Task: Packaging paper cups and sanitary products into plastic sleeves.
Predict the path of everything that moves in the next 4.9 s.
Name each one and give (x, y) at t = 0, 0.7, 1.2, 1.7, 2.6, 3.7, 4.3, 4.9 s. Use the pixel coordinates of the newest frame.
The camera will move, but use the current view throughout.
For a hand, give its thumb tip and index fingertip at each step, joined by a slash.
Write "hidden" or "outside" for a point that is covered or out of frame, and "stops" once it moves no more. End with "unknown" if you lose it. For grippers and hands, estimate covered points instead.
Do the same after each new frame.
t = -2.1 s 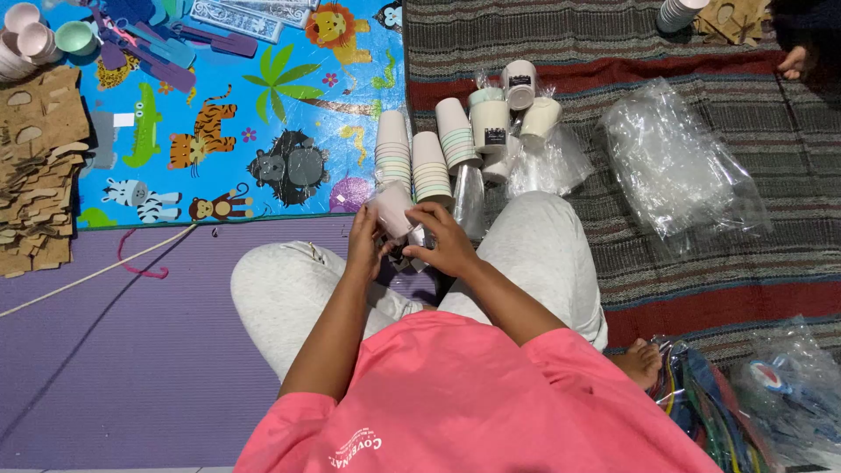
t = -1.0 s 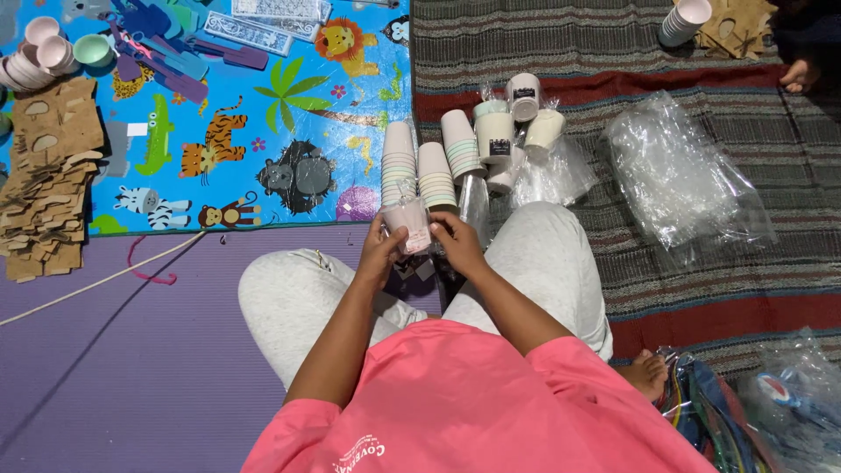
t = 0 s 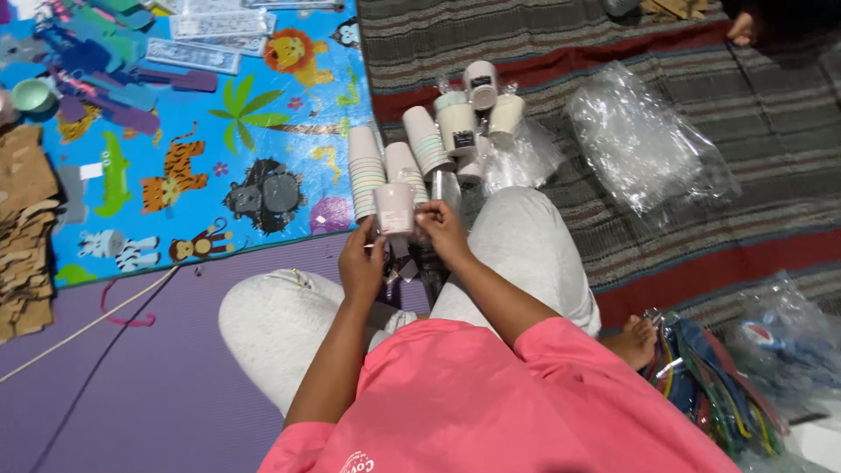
pink cup in clear plastic wrap: (396, 210) (384, 210) (379, 203) (394, 208) (380, 231) (396, 210) (390, 217) (505, 125)
left hand: (382, 238)/(371, 216) (373, 235)/(364, 228) (362, 233)/(361, 231) (366, 232)/(367, 226) (361, 234)/(356, 234) (404, 254)/(361, 220) (385, 250)/(385, 253) (405, 257)/(396, 249)
right hand: (419, 216)/(421, 208) (406, 226)/(408, 218) (397, 220)/(400, 212) (415, 224)/(415, 216) (413, 235)/(421, 232) (419, 230)/(426, 223) (414, 240)/(422, 236) (497, 160)/(491, 157)

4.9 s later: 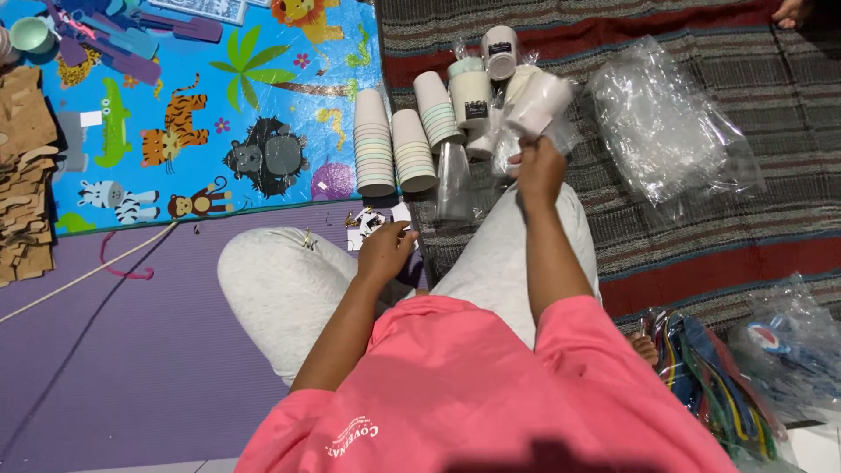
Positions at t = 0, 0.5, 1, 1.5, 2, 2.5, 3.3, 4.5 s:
pink cup in clear plastic wrap: (539, 105) (513, 94) stops
clear plastic sleeve: hidden hidden hidden (447, 171) (453, 178) (459, 178) (399, 223) (413, 239)
left hand: (416, 234)/(408, 224) (421, 244)/(410, 233) (421, 262)/(414, 251) (421, 263)/(414, 252) (420, 263)/(414, 248) (419, 263)/(413, 248) (333, 192)/(377, 183) (397, 220)/(393, 215)
right hand: (526, 142)/(519, 138) (524, 137)/(536, 130) (439, 190)/(441, 167) (463, 181)/(450, 172) (475, 194)/(468, 193) (489, 163)/(485, 156) (411, 259)/(413, 258) (420, 224)/(420, 213)

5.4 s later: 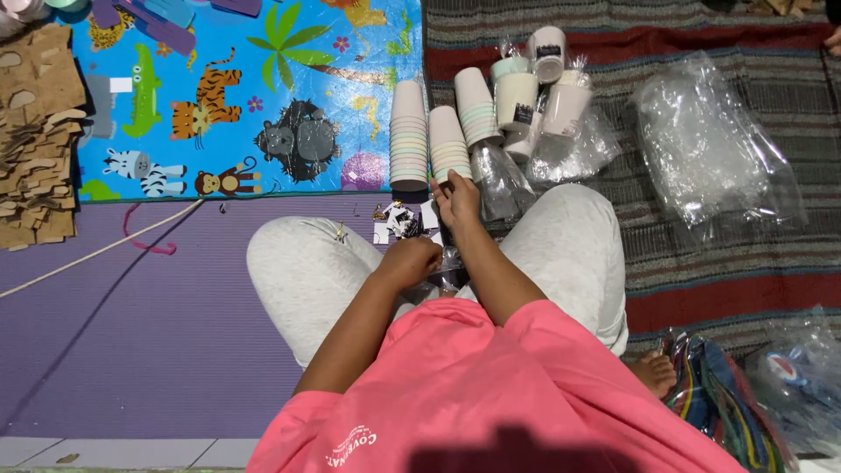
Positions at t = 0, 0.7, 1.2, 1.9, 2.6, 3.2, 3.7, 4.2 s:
cream paper cup: hidden hidden (469, 157) (470, 156) (475, 182) (443, 206) (451, 216) (452, 221)
short stack of pastel paper cups: (448, 145) (447, 150) (441, 142) (437, 144) (447, 167) stops
left hand: (434, 265)/(435, 261) (433, 262)/(431, 260) (435, 263)/(433, 260) (437, 264)/(434, 261) (434, 247)/(432, 243) (435, 247)/(433, 238) (441, 257)/(444, 248) (448, 249)/(417, 199)
right hand: (451, 170)/(447, 172) (457, 170)/(459, 181) (447, 171)/(454, 164) (445, 179)/(458, 176) (479, 191)/(489, 186) (447, 231)/(449, 222) (443, 247)/(446, 240) (457, 231)/(461, 227)

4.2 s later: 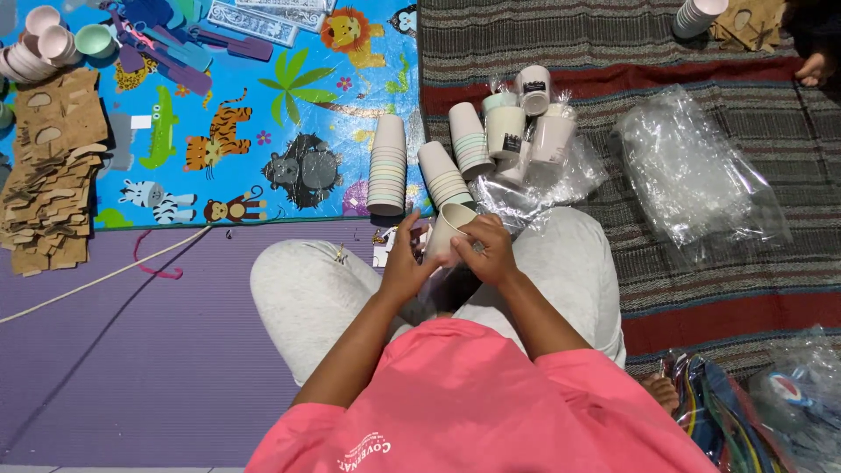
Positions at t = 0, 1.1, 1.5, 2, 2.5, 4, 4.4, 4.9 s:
cream paper cup: (449, 233) (446, 235) (434, 233) (432, 241) (444, 251) (457, 238) (462, 228) (455, 232)
clear plastic sleeve: (440, 280) (438, 280) (436, 276) (438, 283) hidden (470, 245) (477, 254) (476, 260)
left hand: (446, 259)/(416, 213) (447, 262)/(441, 230) (446, 266)/(424, 217) (440, 263)/(421, 215) (455, 280)/(442, 223) (464, 242)/(435, 208) (474, 249)/(456, 223) (438, 250)/(447, 237)
right hand: (455, 241)/(459, 237) (452, 244)/(458, 238) (444, 242)/(452, 246) (421, 277)/(440, 262) (451, 254)/(448, 250) (437, 253)/(432, 238) (440, 251)/(439, 229) (444, 252)/(437, 227)

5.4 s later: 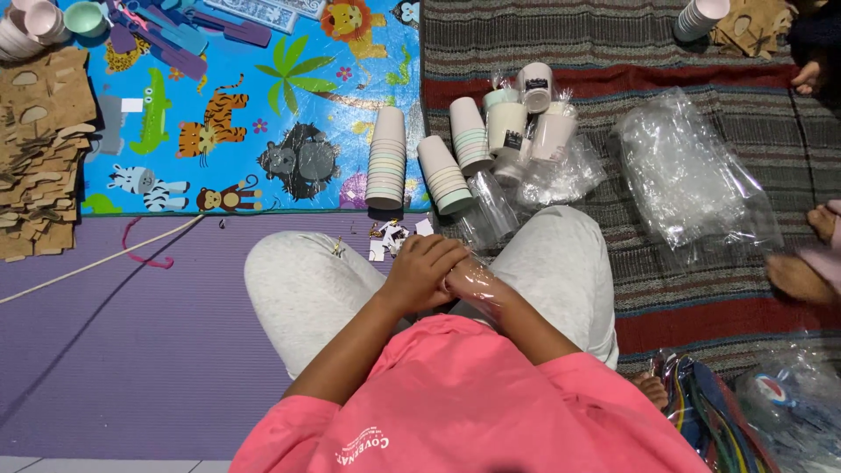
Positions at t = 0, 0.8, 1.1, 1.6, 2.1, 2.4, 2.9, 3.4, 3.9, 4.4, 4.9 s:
cream paper cup: (441, 235) (427, 236) (454, 258) (452, 255) (410, 229) (362, 211) (364, 222) (374, 222) (373, 225) (397, 237) (412, 246)
clear plastic sleeve: (476, 282) (462, 226) (465, 239) (472, 234) (413, 225) (337, 180) (350, 205) (355, 205) (359, 209) (398, 230) (439, 235)
left hand: (450, 289)/(465, 252) (439, 247)/(419, 214) (457, 266)/(450, 236) (466, 273)/(449, 237) (421, 234)/(410, 210) (358, 203)/(338, 184) (351, 210)/(340, 196) (353, 207)/(350, 195) (337, 211)/(354, 193) (397, 237)/(390, 201) (420, 266)/(408, 220)
right hand: (440, 268)/(432, 259) (521, 237)/(526, 224) (467, 270)/(483, 210) (475, 258)/(487, 244) (496, 246)/(494, 249) (469, 241)/(464, 229) (416, 237)/(411, 225) (409, 246)/(404, 244) (436, 250)/(426, 242) (461, 222)/(455, 216) (476, 209)/(486, 189)

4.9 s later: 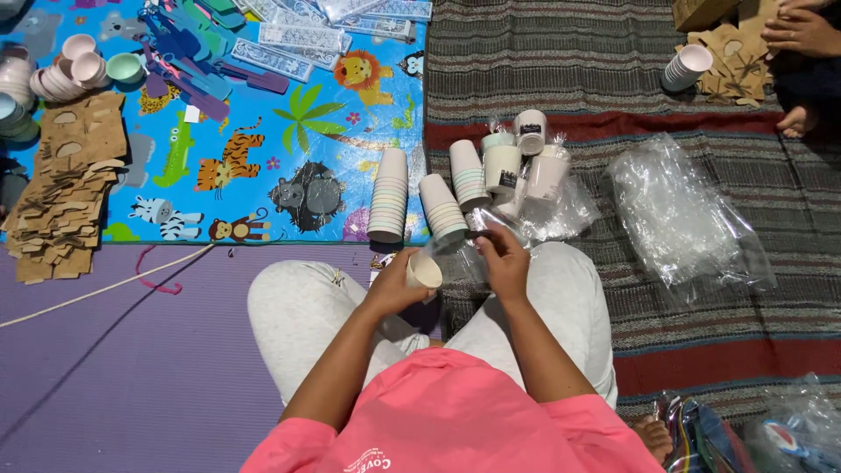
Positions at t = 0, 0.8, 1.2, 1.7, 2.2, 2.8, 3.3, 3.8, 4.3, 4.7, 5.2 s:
cream paper cup: (422, 273) (423, 274) (421, 275) (421, 268) (423, 261) (425, 252) (433, 251) stops
clear plastic sleeve: (448, 263) (450, 262) (444, 266) (446, 269) (449, 277) (459, 262) (464, 260) (465, 265) stops
small black and white label card: (478, 235) (445, 270) (441, 270) (444, 268) (427, 293) (445, 254) (453, 250) (449, 252) stops
left hand: (430, 293)/(418, 248) (427, 298)/(420, 248) (420, 295)/(421, 242) (414, 285)/(422, 239) (431, 299)/(436, 249) (432, 273)/(395, 226) (422, 263)/(416, 238) (421, 261)/(419, 242) (422, 264)/(418, 241) stops
right hand: (484, 238)/(493, 218) (457, 278)/(453, 271) (452, 277)/(452, 270) (455, 266)/(458, 259) (435, 303)/(438, 295) (448, 265)/(451, 250) (453, 258)/(456, 251) (452, 260)/(458, 245) (445, 264)/(449, 258) (446, 264)/(446, 260) (445, 265)/(443, 268)

